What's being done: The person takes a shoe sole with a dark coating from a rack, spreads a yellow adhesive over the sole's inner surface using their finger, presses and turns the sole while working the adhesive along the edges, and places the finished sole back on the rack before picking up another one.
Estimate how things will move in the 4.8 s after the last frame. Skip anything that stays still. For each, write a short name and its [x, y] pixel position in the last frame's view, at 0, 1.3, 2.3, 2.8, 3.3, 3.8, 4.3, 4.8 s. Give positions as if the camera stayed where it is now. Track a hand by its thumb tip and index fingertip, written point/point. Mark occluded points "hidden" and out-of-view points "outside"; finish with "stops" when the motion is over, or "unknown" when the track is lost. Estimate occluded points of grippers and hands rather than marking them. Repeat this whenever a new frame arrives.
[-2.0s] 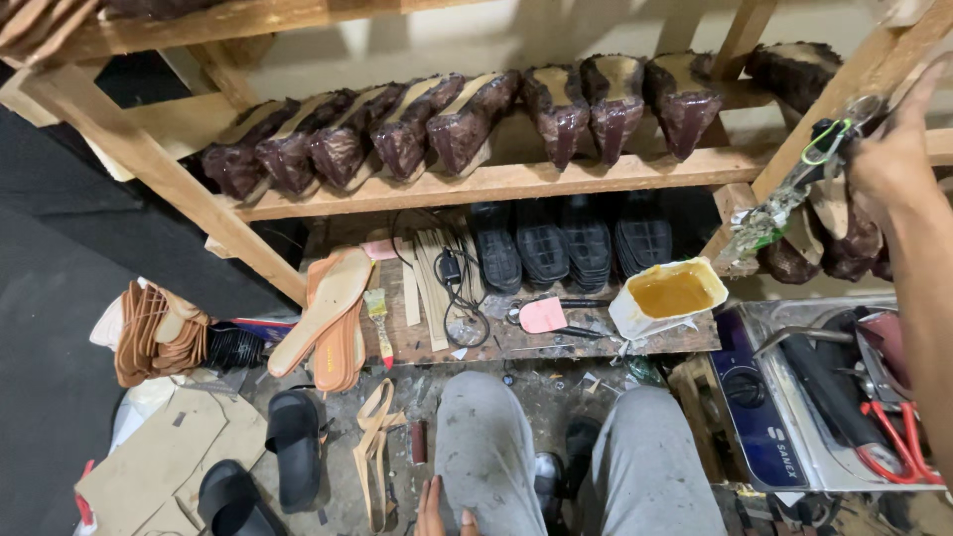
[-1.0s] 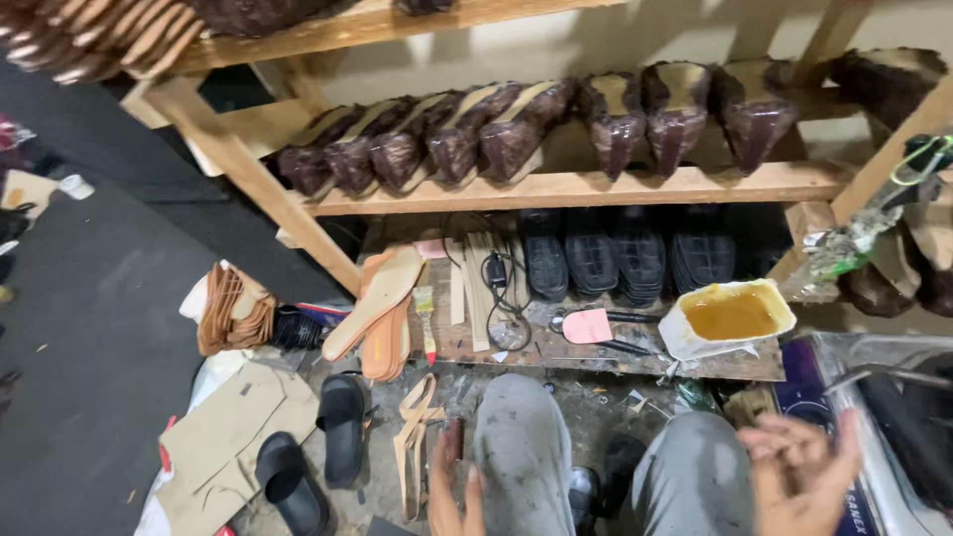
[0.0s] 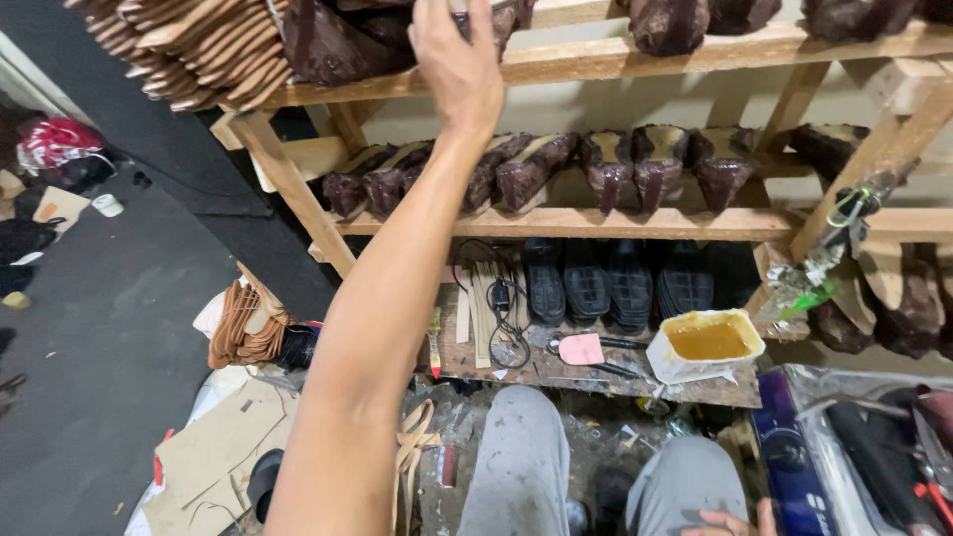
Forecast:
dark brown shoe form with tan sole: [488, 21] [517, 503] [479, 484] [599, 501] [609, 502] [609, 508] outside [560, 519]
left hand: outside [461, 480]/[532, 466] [451, 497]/[427, 455] [586, 535]/[569, 483] outside/[584, 501] outside/[581, 505] [492, 499]/[534, 489] [505, 460]/[554, 442]
right hand: [747, 463]/[675, 487] [737, 386]/[751, 337] [751, 364]/[728, 351] outside/[647, 488] outside outside [759, 352]/[728, 318] [760, 356]/[737, 352]

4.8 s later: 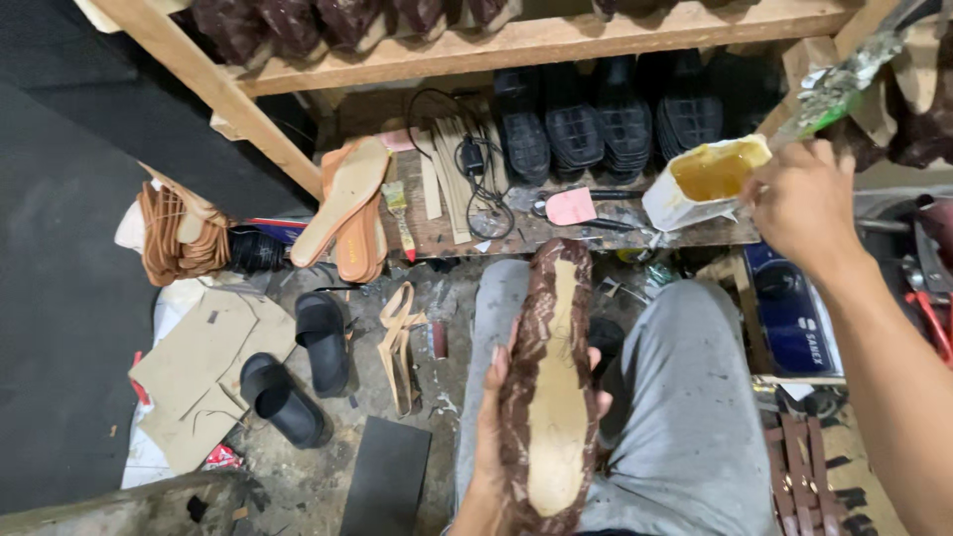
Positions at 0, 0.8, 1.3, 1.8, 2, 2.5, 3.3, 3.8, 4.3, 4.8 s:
dark brown shoe form with tan sole: [552, 390] [610, 402] [629, 419] [586, 397] [577, 401] [590, 393] [642, 420] [636, 426] [637, 436] [637, 437]
left hand: [495, 353]/[547, 324] [559, 389]/[568, 315] [574, 406]/[593, 330] [523, 392]/[561, 337] [510, 406]/[543, 339] [527, 371]/[554, 314] [583, 412]/[602, 334] [578, 418]/[600, 335] [584, 414]/[604, 342] [586, 411]/[606, 339]
right hand: [771, 198]/[744, 196] [688, 439]/[644, 344] [690, 473]/[651, 391] [739, 385]/[682, 337] [768, 202]/[737, 165] [768, 244]/[727, 231] [708, 474]/[663, 403] [693, 489]/[642, 423] [689, 492]/[646, 436] [690, 505]/[639, 447]

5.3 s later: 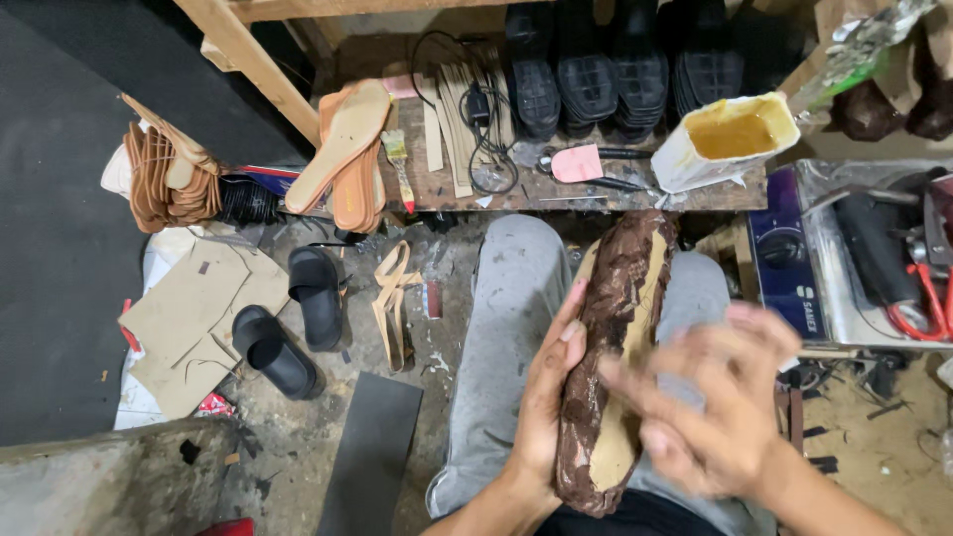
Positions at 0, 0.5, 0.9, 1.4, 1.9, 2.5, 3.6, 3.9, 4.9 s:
dark brown shoe form with tan sole: [615, 362] [575, 347] [573, 324] [613, 342] [618, 366] [624, 374] [622, 385] [622, 382] [581, 298]
left hand: [570, 335]/[588, 281] [514, 332]/[548, 276] [527, 305]/[543, 254] [568, 336]/[581, 264] [566, 347]/[588, 277] [579, 351]/[601, 282] [572, 374]/[593, 296] [579, 375]/[592, 294] [609, 365]/[509, 256]
right hand: [646, 429]/[610, 375] [770, 164]/[742, 133] [758, 185]/[730, 184] [707, 427]/[630, 345] [669, 463]/[618, 388] [673, 503]/[613, 430] [683, 465]/[635, 404] [690, 422]/[643, 372] [756, 205]/[722, 173]

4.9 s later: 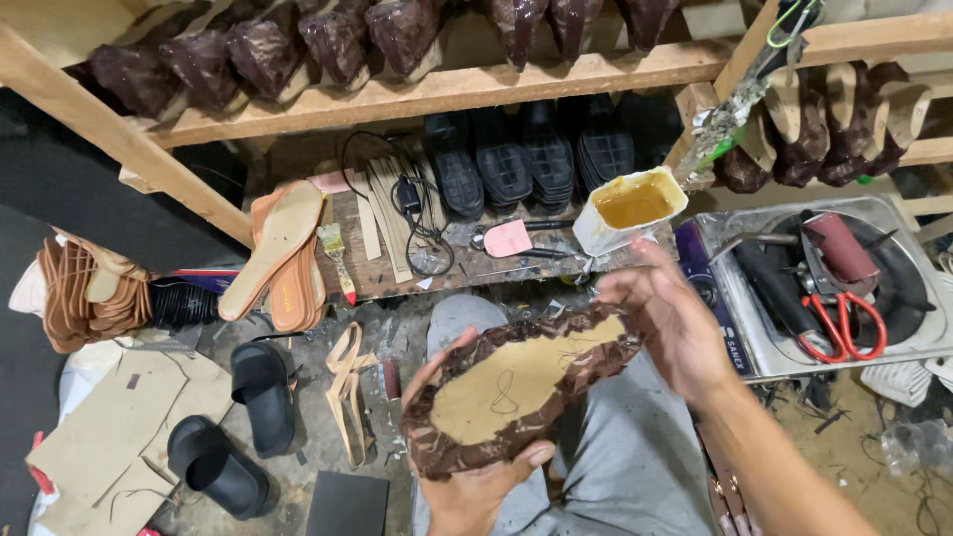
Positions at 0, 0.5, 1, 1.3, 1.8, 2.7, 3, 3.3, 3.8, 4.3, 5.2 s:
dark brown shoe form with tan sole: [518, 390] [525, 370] [561, 385] [573, 417] [574, 450] [584, 457] [582, 457] [583, 466] [601, 472] [705, 507] [673, 395]
left hand: [554, 457]/[445, 355] [578, 419]/[483, 358] [599, 437]/[531, 387] [611, 471]/[547, 421] [612, 498]/[552, 445] [620, 503]/[567, 441] [617, 508]/[568, 442] [620, 510]/[562, 437] [643, 533]/[580, 424] outside/[702, 424] [733, 490]/[682, 318]
right hand: [661, 275]/[629, 246] [662, 210]/[648, 204] [616, 475]/[559, 375] [650, 513]/[590, 417] outside/[594, 460] outside/[602, 476] outside/[605, 474] outside/[603, 480] outside/[631, 470] outside/[765, 496] [761, 469]/[722, 385]

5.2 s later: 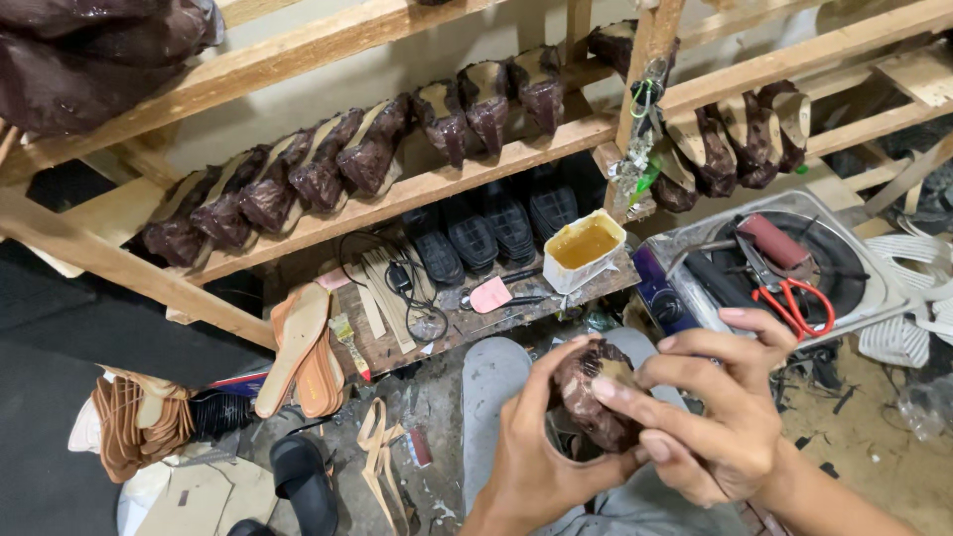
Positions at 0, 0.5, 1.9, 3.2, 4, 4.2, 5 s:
dark brown shoe form with tan sole: [596, 395] [543, 338] [553, 367] [566, 427] [560, 437] [554, 437] [550, 432]
left hand: [650, 454]/[591, 339] [579, 375]/[506, 302] [604, 409]/[520, 337] [606, 476]/[542, 357] [586, 467]/[532, 351] [577, 460]/[535, 351] [545, 430]/[547, 377]
right hand: [643, 430]/[609, 380] [617, 250]/[591, 227] [638, 396]/[569, 351] [612, 433]/[568, 374] [591, 426]/[551, 370] [584, 415]/[545, 360] [566, 396]/[541, 353]

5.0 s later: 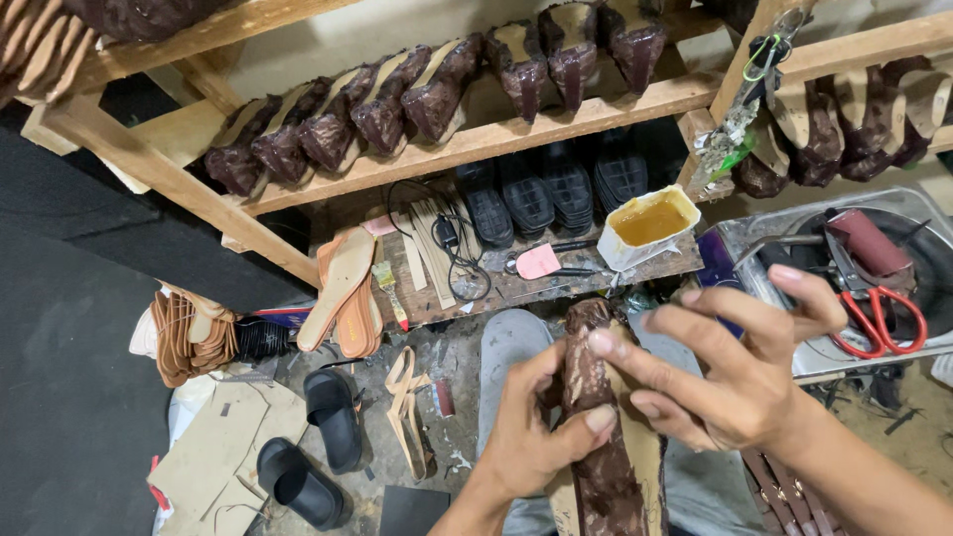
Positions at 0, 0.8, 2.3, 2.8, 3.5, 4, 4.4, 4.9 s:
dark brown shoe form with tan sole: [608, 420] [603, 421] [624, 385] [624, 373] [600, 352] [562, 388] [582, 387] [601, 398]
left hand: [604, 418]/[608, 362] [602, 414]/[607, 364] [664, 448]/[608, 330] [667, 429]/[615, 325] [609, 386]/[543, 294] [499, 362]/[518, 331] [546, 382]/[538, 330] [571, 420]/[564, 348]
right hand: [637, 388]/[613, 338] [643, 407]/[613, 355] [701, 417]/[650, 371] [703, 408]/[658, 361] [730, 308]/[678, 299] [675, 241]/[649, 232] [673, 282]/[652, 255] [695, 385]/[633, 313]

